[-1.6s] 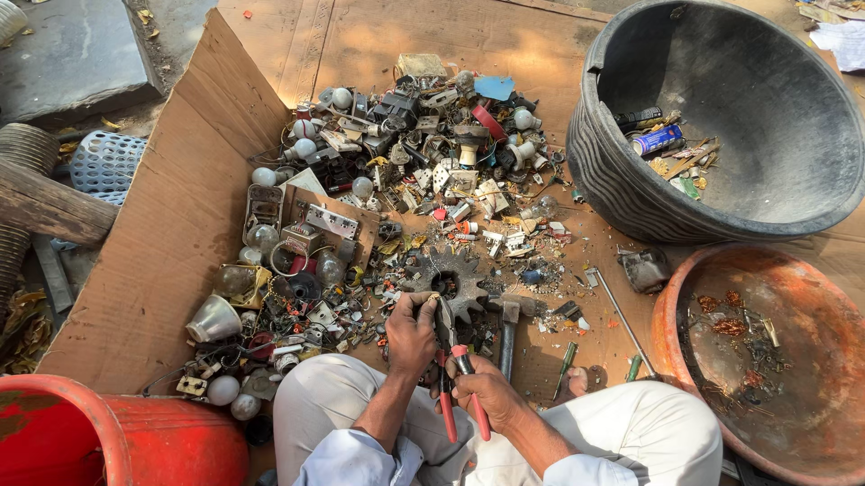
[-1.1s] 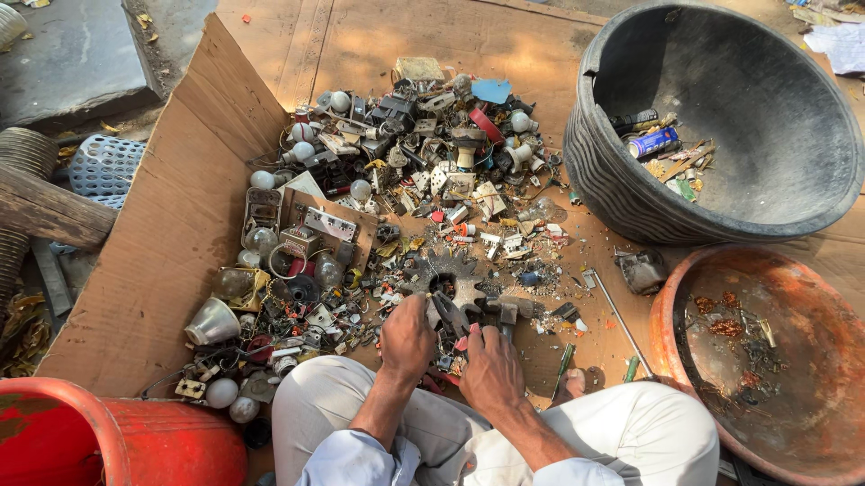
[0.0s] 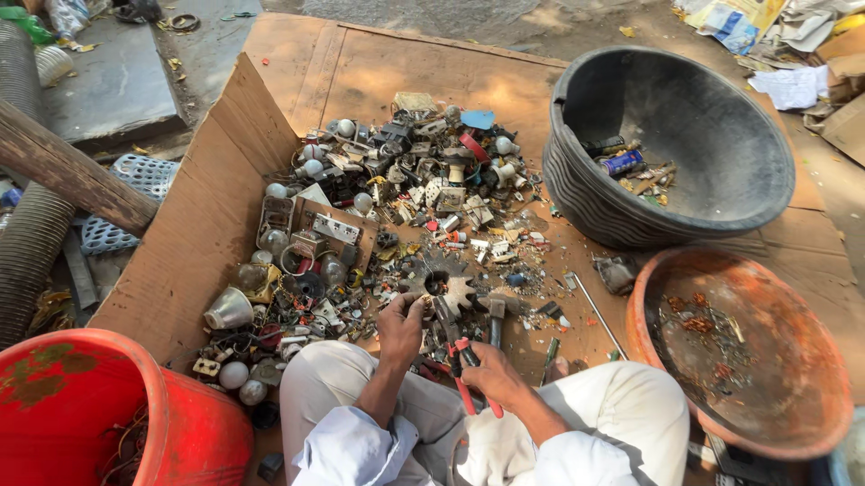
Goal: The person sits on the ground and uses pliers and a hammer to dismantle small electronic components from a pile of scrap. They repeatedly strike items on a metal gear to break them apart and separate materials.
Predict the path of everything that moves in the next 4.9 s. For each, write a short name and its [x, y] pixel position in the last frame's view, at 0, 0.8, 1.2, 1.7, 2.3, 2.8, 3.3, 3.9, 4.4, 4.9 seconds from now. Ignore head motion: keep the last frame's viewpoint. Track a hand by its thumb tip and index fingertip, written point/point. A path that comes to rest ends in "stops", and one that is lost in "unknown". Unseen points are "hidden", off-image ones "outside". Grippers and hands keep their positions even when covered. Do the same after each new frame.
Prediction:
red-handled pliers: [461, 354] [465, 359] [464, 358] [463, 357] [463, 357] [456, 359] [461, 354] [456, 399] stops
small brass-colored electrical part: [423, 302] [427, 303] [428, 304] [428, 302] [428, 303] [432, 301] [396, 293] [436, 306] [368, 303] hidden
left hand: [421, 299]/[425, 297] [424, 302]/[425, 299] [427, 303]/[426, 300] [424, 303]/[427, 302] [425, 301]/[429, 303] [427, 301]/[440, 301] [396, 289]/[408, 282] [421, 292]/[439, 297] [357, 300]/[364, 295] [391, 300]/[386, 297]
right hand: [466, 376]/[461, 367] [466, 379]/[464, 375] [466, 377]/[468, 377] [465, 376]/[463, 375] [462, 375]/[460, 372] [464, 388]/[445, 373] [464, 381]/[456, 366] [464, 347]/[471, 338] [528, 342]/[522, 328] [613, 224]/[607, 222]

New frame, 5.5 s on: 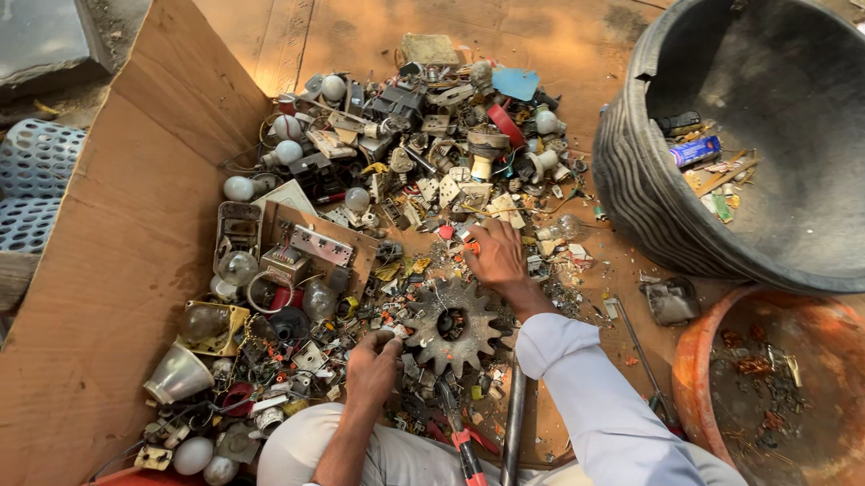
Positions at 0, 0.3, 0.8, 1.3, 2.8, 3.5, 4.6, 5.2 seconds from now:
small white and orange cylindrical component: [470, 243] [475, 244] [488, 332] [478, 407] [475, 423] [497, 418] [475, 408] [438, 337]
left hand: [397, 339]/[393, 335] [397, 340]/[393, 335] [427, 346]/[431, 334] [462, 406]/[468, 405] [468, 409]/[450, 415] [451, 402]/[456, 408] [475, 410]/[483, 399] [435, 351]/[427, 329]
right hand: [467, 252]/[473, 227] [473, 248]/[476, 221] [494, 339]/[490, 327] [494, 413]/[483, 398] [485, 439]/[477, 412] [514, 434]/[503, 414] [491, 411]/[479, 400] [452, 439]/[452, 411]

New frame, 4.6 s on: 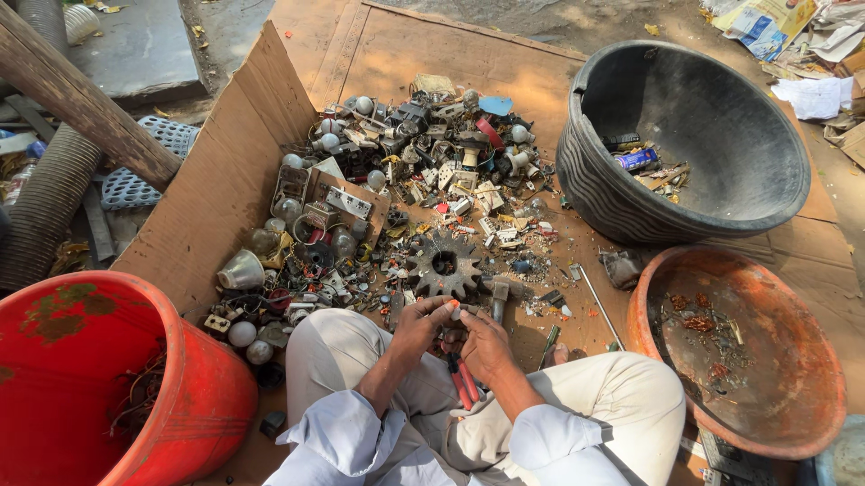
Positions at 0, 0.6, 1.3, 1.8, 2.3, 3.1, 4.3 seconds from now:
red-handled pliers: [461, 378] [442, 354] [438, 348] stops
metal hammer: [499, 304] [499, 304] [494, 311] [446, 276] [463, 270] [448, 269] [479, 294]
small white and orange cylindrical component: [453, 312] [430, 277] [429, 275] [423, 275] [425, 271] stops
left hand: [452, 303]/[459, 303] [426, 285]/[421, 270] stops
right hand: [465, 314]/[457, 309] [436, 358]/[438, 342] [487, 307]/[487, 306] [449, 296]/[462, 275] [462, 290]/[473, 275] [450, 287]/[463, 275] [476, 298]/[477, 306]

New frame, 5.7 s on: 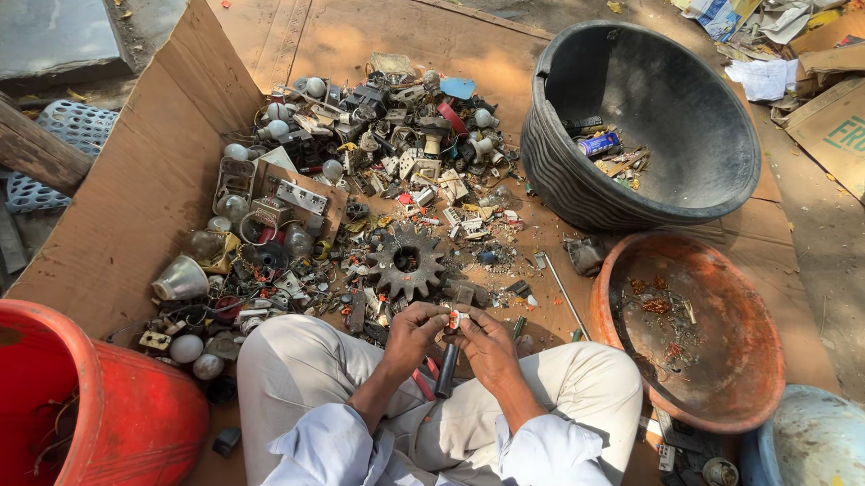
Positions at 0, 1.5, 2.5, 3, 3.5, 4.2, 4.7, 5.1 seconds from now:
small white and orange cylindrical component: [456, 320] [445, 308] [443, 311] [450, 307] [450, 308] [450, 307] [443, 306] [465, 303]
left hand: [444, 318]/[448, 312] [434, 296]/[427, 313] [434, 294]/[431, 315] [440, 306]/[438, 299] [442, 298]/[431, 312] [432, 293]/[437, 317] [429, 295]/[443, 301] [432, 295]/[443, 298]
right hand: [468, 320]/[457, 310] [453, 313]/[447, 299] [449, 315]/[448, 301] [467, 305]/[459, 299] [467, 309]/[459, 300] [462, 308]/[457, 300] [448, 317]/[459, 288] [478, 305]/[469, 292]

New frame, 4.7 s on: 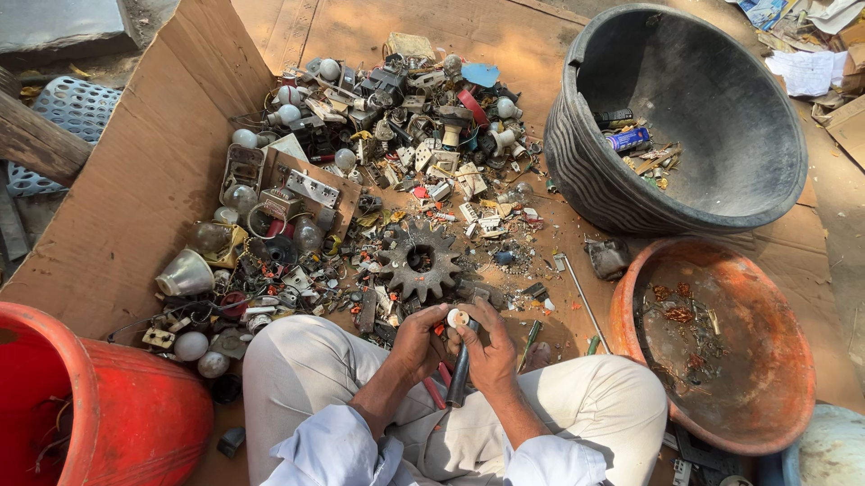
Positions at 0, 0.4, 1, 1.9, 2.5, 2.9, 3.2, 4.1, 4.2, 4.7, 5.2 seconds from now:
small white and orange cylindrical component: [457, 317] [480, 314] [466, 323] [459, 319] [406, 270] [405, 263] [409, 258] [465, 326] [469, 333] [473, 346] [471, 344]
left hand: [442, 304]/[457, 311] [445, 305]/[457, 308] [467, 335]/[465, 309] [462, 324]/[459, 310] [405, 274]/[407, 265] [406, 266]/[406, 256] [410, 265]/[407, 253] [466, 343]/[464, 315] [466, 351]/[468, 323] [473, 362]/[473, 334] [465, 361]/[473, 335]
right hand: [462, 330]/[475, 300] [494, 317]/[485, 302] [481, 321]/[466, 314] [481, 322]/[462, 317] [460, 324]/[452, 311] [420, 311]/[422, 303] [423, 309]/[424, 301] [475, 328]/[466, 318] [477, 336]/[470, 326] [478, 347]/[478, 339] [481, 352]/[482, 345]

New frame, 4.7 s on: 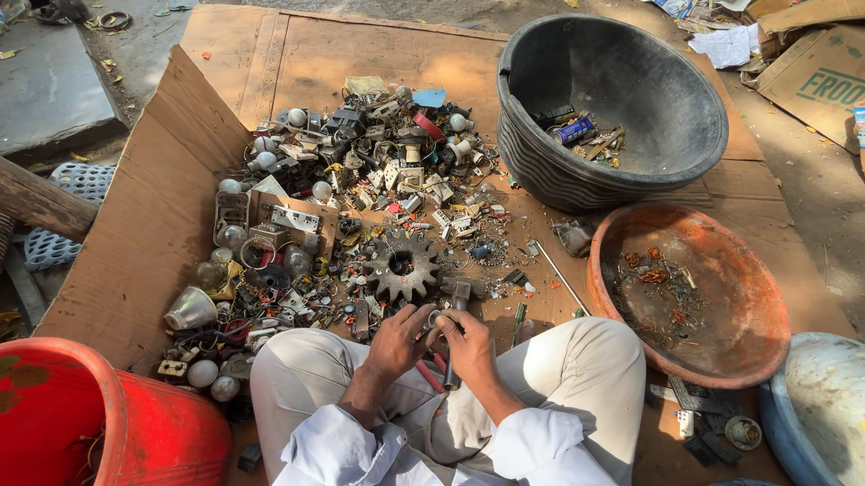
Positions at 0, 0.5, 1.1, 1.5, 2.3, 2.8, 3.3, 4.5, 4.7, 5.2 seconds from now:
small white and orange cylindrical component: [435, 319] [433, 318] [390, 286] [366, 283] hidden hidden hidden hidden hidden hidden
left hand: [437, 332]/[432, 307] [432, 335]/[434, 309] [388, 288]/[395, 285] [360, 282]/[372, 289] [382, 301]/[401, 292] [392, 306]/[412, 296] [390, 302]/[406, 290] [365, 282]/[357, 272] [422, 321]/[424, 305] [425, 312]/[429, 305]
right hand: [439, 319]/[441, 313] [442, 322]/[442, 316] [441, 312]/[437, 300] [423, 330]/[427, 329] [436, 314]/[434, 300] [431, 311]/[430, 310] [410, 324]/[412, 318] [436, 307]/[439, 311] [434, 314]/[436, 321] [439, 308]/[440, 311]

